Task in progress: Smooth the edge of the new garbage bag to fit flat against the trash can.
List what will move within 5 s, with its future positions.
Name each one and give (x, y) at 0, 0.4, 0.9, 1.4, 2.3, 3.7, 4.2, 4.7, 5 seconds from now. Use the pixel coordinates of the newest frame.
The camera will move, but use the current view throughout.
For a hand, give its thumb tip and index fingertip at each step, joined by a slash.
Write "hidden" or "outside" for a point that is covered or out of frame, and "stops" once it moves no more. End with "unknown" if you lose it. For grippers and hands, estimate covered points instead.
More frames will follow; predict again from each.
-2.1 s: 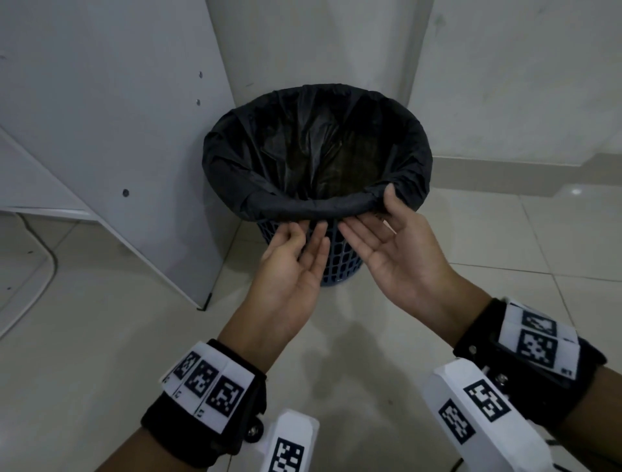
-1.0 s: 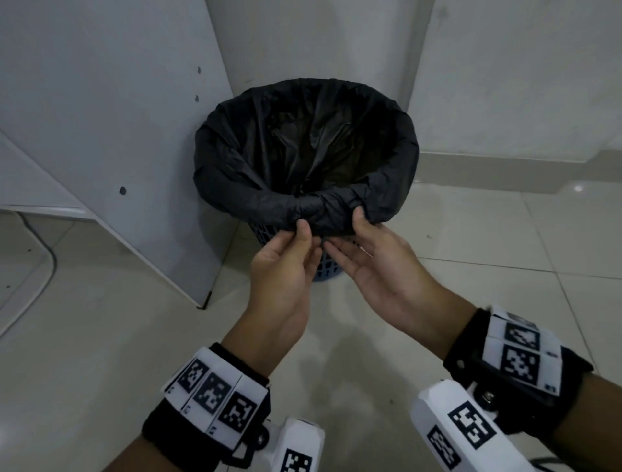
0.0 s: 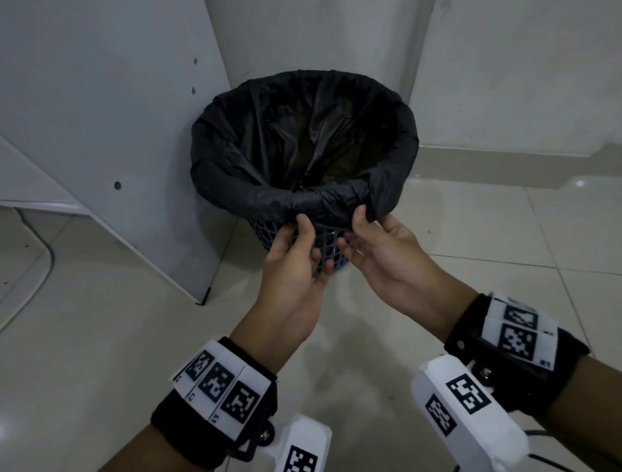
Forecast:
black garbage bag: (304, 148) (304, 146) (304, 145) (306, 145) (301, 146) (319, 151) stops
blue mesh trash can: (305, 230) (304, 228) (305, 227) (306, 227) (305, 234) (320, 239) (319, 235) (320, 233) (323, 229)
left hand: (307, 215)/(320, 213) (310, 215)/(317, 209) (305, 211)/(317, 204) (286, 204)/(308, 201) (243, 177)/(253, 172) (313, 225)/(317, 226) (324, 219)/(330, 214) (319, 216)/(329, 209) (326, 215)/(331, 210)
right hand: (355, 208)/(351, 208) (356, 214)/(359, 215) (353, 214)/(354, 206) (368, 200)/(359, 204) (362, 219)/(364, 230) (409, 191)/(391, 190) (411, 191)/(392, 187) (406, 191)/(391, 173) (387, 208)/(371, 217)

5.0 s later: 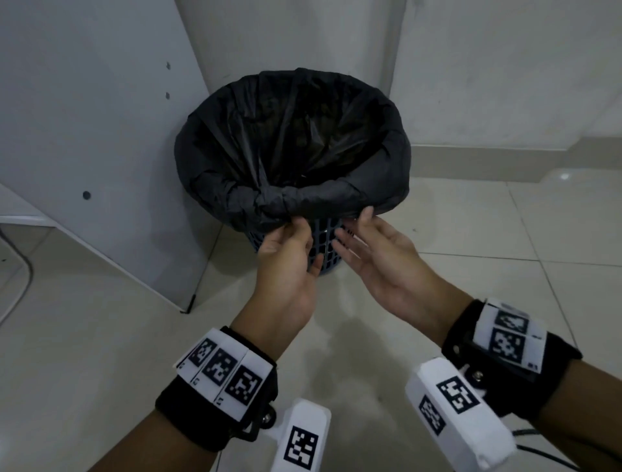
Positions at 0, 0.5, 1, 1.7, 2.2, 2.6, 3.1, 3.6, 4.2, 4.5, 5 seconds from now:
black garbage bag: (293, 148) (292, 149) (292, 143) (289, 144) (278, 147) stops
blue mesh trash can: (302, 232) (301, 237) (302, 232) (299, 233) (284, 235) (283, 235) (286, 232) (287, 231) (292, 230) stops
left hand: (305, 217)/(309, 212) (237, 214)/(250, 207) (248, 202)/(242, 195) (261, 214)/(275, 206) (235, 197)/(231, 187) (204, 179)/(216, 179) (272, 221)/(279, 212) (281, 218)/(281, 202) (240, 207)/(254, 199) (240, 207)/(253, 194) (241, 207)/(248, 195)
right hand: (365, 207)/(350, 217) (355, 199)/(346, 201) (351, 194)/(351, 184) (362, 191)/(350, 197) (311, 222)/(299, 229) (339, 207)/(323, 220) (339, 207)/(339, 208) (352, 213)/(346, 197) (373, 199)/(360, 178) (379, 168)/(367, 163) (382, 155)/(365, 147)

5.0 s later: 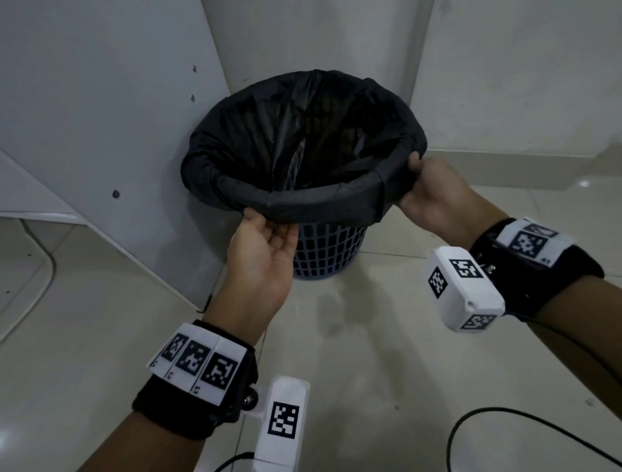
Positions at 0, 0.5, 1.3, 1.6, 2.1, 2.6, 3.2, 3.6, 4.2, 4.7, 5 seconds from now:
black garbage bag: (304, 147) (304, 146) (301, 146) (300, 146) (300, 145) (298, 145) (315, 154) (314, 154) (311, 151) (307, 149) (306, 147)
left hand: (263, 210)/(271, 198) (265, 208)/(271, 196) (268, 209)/(271, 196) (267, 209)/(273, 197) (249, 210)/(258, 208) (286, 215)/(295, 209) (244, 187)/(241, 181) (226, 188)/(214, 193) (284, 218)/(293, 210) (251, 189)/(250, 185) (252, 189)/(246, 183)
right hand: (405, 160)/(388, 151) (419, 181)/(401, 197) (364, 190)/(346, 198) (362, 192)/(352, 179) (369, 168)/(358, 177) (361, 170)/(351, 180) (298, 220)/(291, 224) (393, 201)/(384, 202) (376, 206)/(369, 207) (384, 191)/(366, 191) (404, 182)/(387, 174)

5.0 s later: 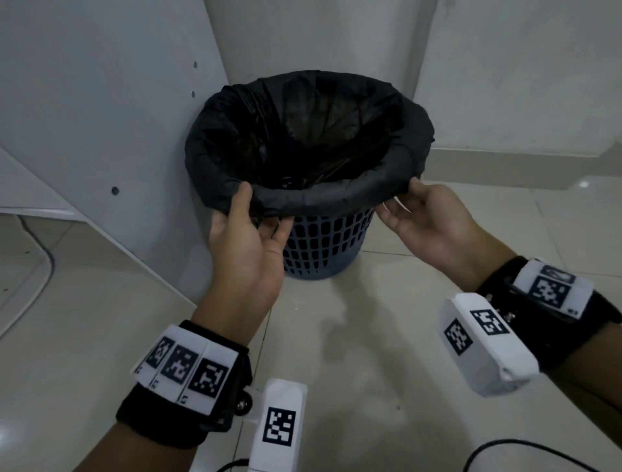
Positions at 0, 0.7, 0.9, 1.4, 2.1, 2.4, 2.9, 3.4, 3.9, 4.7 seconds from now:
black garbage bag: (309, 144) (316, 143) (320, 143) (343, 149) (349, 143) (348, 144) (346, 144) (346, 140) stops
blue mesh trash can: (316, 233) (322, 230) (325, 230) (341, 239) (342, 233) (336, 234) (336, 231) (333, 225) stops
left hand: (254, 186)/(247, 180) (250, 176)/(251, 173) (253, 178)/(254, 173) (321, 212)/(329, 211) (311, 205)/(308, 195) (279, 194)/(288, 188) (287, 195)/(297, 187) (263, 176)/(272, 174) (260, 172)/(269, 171) (282, 188)/(295, 195)
right hand: (407, 180)/(391, 171) (419, 155)/(390, 154) (433, 156)/(408, 159) (385, 187)/(370, 192) (360, 213)/(353, 208) (343, 219)/(341, 215) (337, 216)/(334, 204) (355, 183)/(345, 183) (358, 184)/(351, 182) (329, 183)/(313, 189)

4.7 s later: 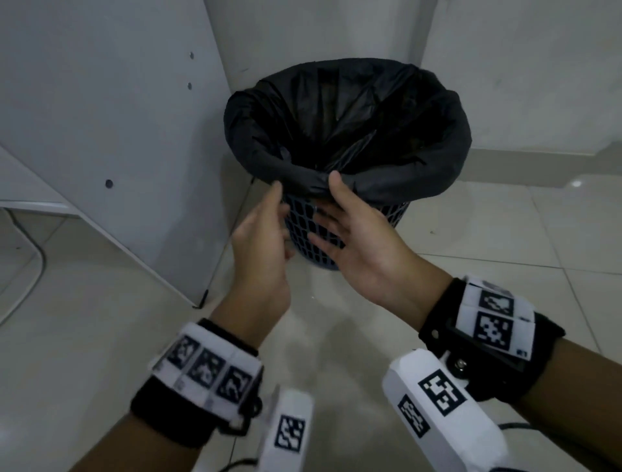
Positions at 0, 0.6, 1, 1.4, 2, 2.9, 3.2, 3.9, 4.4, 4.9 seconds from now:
black garbage bag: (348, 131) (344, 134) (340, 130) (338, 132) (333, 135) (330, 134) (330, 133) (337, 139) (338, 134) (334, 135)
blue mesh trash can: (336, 218) (336, 221) (338, 218) (332, 219) (332, 222) (331, 222) (332, 221) (331, 228) (333, 220) (324, 227)
left hand: (281, 183)/(295, 190) (293, 179)/(314, 179) (298, 181)/(309, 171) (274, 174)/(294, 168) (289, 187)/(295, 172) (264, 179)/(275, 174) (267, 181)/(284, 182) (282, 175)/(292, 178) (287, 178)/(291, 172) (241, 162)/(252, 158)
right hand: (330, 178)/(312, 184) (368, 194)/(351, 203) (389, 174)/(364, 179) (375, 181)/(348, 187) (377, 182)/(357, 188) (407, 163)/(383, 166) (394, 168)/(373, 169) (364, 186)/(349, 185) (393, 177)/(373, 179) (387, 197)/(363, 198)

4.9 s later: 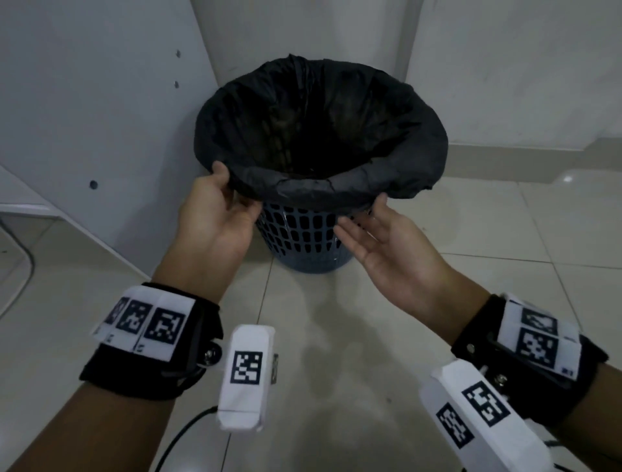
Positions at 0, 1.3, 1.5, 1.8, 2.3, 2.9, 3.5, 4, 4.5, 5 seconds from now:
black garbage bag: (321, 132) (314, 128) (303, 136) (294, 135) stops
blue mesh trash can: (313, 225) (314, 219) (306, 227) (305, 225) (306, 225) (307, 224) (307, 222) (306, 221) stops
left hand: (228, 161)/(240, 156) (274, 185)/(278, 176) (279, 181)/(292, 182) (263, 179)/(264, 173) (263, 176)/(264, 170) (262, 174)/(265, 169) (261, 174)/(265, 169) (259, 173)/(260, 170) (255, 180)/(264, 176) (294, 199)/(307, 194)
right hand: (375, 194)/(352, 196) (372, 164)/(345, 168) (338, 185)/(315, 190) (365, 185)/(360, 200) (371, 183)/(354, 175) (366, 175)/(352, 190) (332, 188)/(334, 187) (343, 187)/(333, 175) (353, 155)/(338, 159) (344, 172)/(334, 175)

